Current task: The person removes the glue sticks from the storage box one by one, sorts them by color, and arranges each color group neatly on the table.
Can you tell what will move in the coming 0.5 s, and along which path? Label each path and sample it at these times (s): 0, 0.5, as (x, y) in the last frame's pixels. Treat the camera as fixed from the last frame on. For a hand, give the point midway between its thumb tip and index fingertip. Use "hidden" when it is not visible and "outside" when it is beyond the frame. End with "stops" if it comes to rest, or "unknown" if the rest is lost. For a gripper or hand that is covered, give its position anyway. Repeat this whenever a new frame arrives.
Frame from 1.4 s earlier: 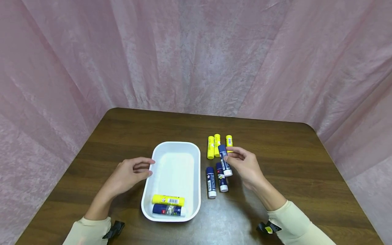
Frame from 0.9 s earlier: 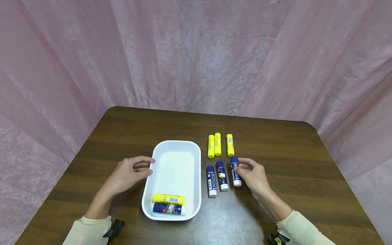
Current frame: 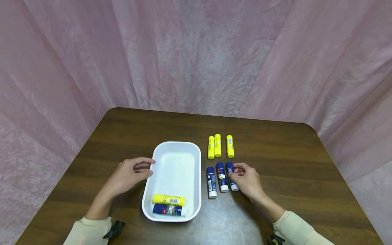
right hand: (229, 170) (226, 146)

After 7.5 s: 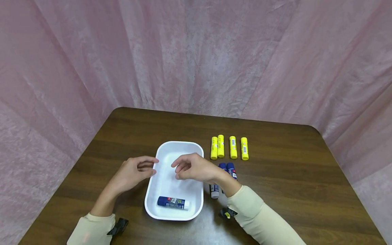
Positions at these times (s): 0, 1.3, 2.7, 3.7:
blue glue stick: (173, 203) (172, 203) (237, 161) (247, 179)
right hand: (173, 173) (164, 201) (234, 153) (244, 171)

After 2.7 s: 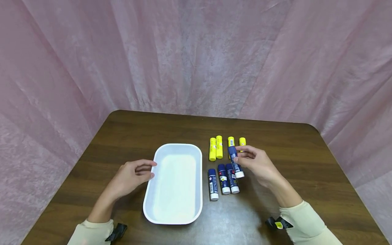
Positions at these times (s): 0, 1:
blue glue stick: (236, 162) (247, 179)
right hand: (233, 154) (243, 172)

